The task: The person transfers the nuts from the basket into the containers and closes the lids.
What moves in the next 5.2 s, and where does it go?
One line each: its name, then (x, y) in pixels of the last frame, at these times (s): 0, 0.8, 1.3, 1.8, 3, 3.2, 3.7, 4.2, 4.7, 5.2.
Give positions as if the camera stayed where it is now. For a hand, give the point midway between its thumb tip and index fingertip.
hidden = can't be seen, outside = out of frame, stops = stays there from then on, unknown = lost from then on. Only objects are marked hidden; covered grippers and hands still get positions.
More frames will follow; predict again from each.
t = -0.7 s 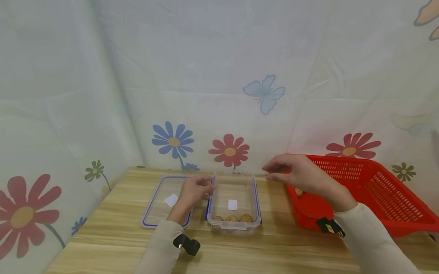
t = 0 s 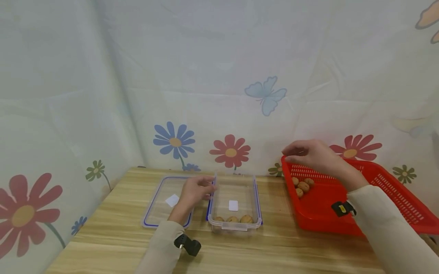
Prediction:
brown walnut: (309, 182) (309, 182) (309, 182) (309, 182) (312, 187) (312, 188) (313, 178) (305, 162) (292, 156) (273, 163)
right hand: (279, 158) (293, 161) (297, 167) (301, 174) (303, 186) (303, 186) (303, 178) (296, 162) (285, 156) (267, 164)

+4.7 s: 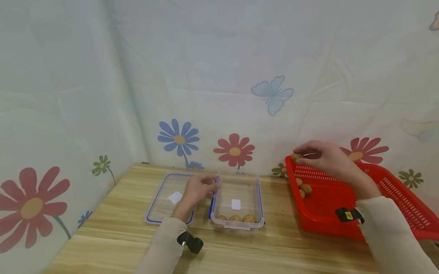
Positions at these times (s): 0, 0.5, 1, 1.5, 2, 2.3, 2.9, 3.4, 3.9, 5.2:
brown walnut: (296, 158) (277, 164) (258, 173) (244, 182) (233, 192) (227, 201) (223, 208) (223, 209) hidden (225, 211)
right hand: (289, 157) (271, 165) (251, 173) (237, 181) (226, 190) (221, 199) (216, 206) (217, 206) (216, 205) (234, 182)

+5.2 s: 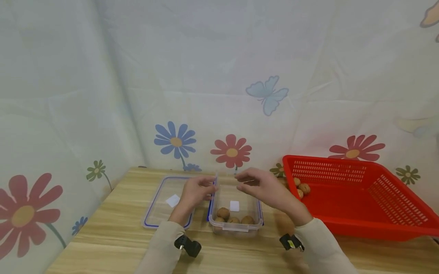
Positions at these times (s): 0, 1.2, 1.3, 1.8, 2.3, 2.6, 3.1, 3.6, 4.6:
brown walnut: (304, 189) (304, 189) (304, 189) (304, 189) (304, 189) (304, 189) (303, 188) (305, 189) (303, 178)
right hand: (232, 183) (286, 153) (289, 154) (295, 161) (298, 174) (298, 179) (296, 184) (295, 188) (294, 177)

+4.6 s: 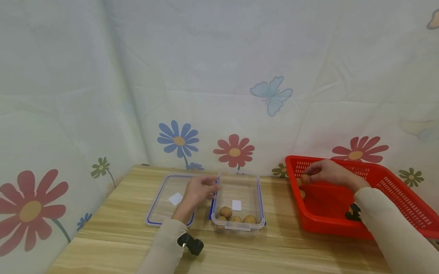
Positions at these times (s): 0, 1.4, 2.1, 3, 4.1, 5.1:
brown walnut: (305, 179) (293, 157) (263, 171) (243, 190) (237, 206) (239, 212)
right hand: (296, 177) (286, 156) (259, 171) (239, 188) (231, 203) (231, 208)

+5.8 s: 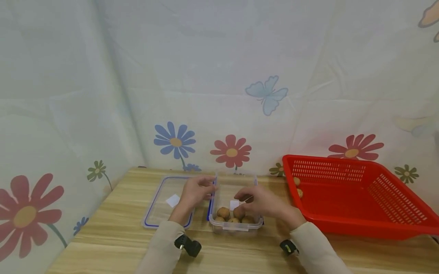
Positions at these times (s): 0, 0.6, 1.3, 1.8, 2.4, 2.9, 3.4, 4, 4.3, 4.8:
right hand: (232, 202) (242, 185) (264, 165) (280, 161) (290, 164) (293, 177) (290, 188) (293, 193) (292, 194) (293, 187)

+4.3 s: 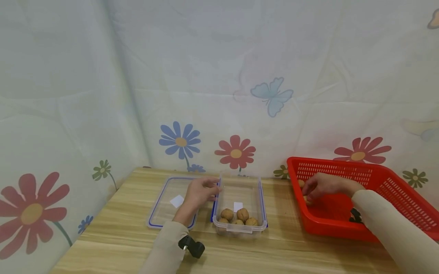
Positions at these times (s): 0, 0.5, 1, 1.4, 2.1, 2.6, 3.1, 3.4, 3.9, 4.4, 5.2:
brown walnut: (307, 199) (307, 192) (309, 174) (302, 166) (276, 170) (257, 177) (243, 187) (238, 194) (235, 205) (236, 209) (237, 214)
right hand: (297, 196) (298, 189) (300, 173) (294, 165) (270, 169) (253, 175) (238, 184) (233, 191) (229, 202) (229, 205) (232, 210)

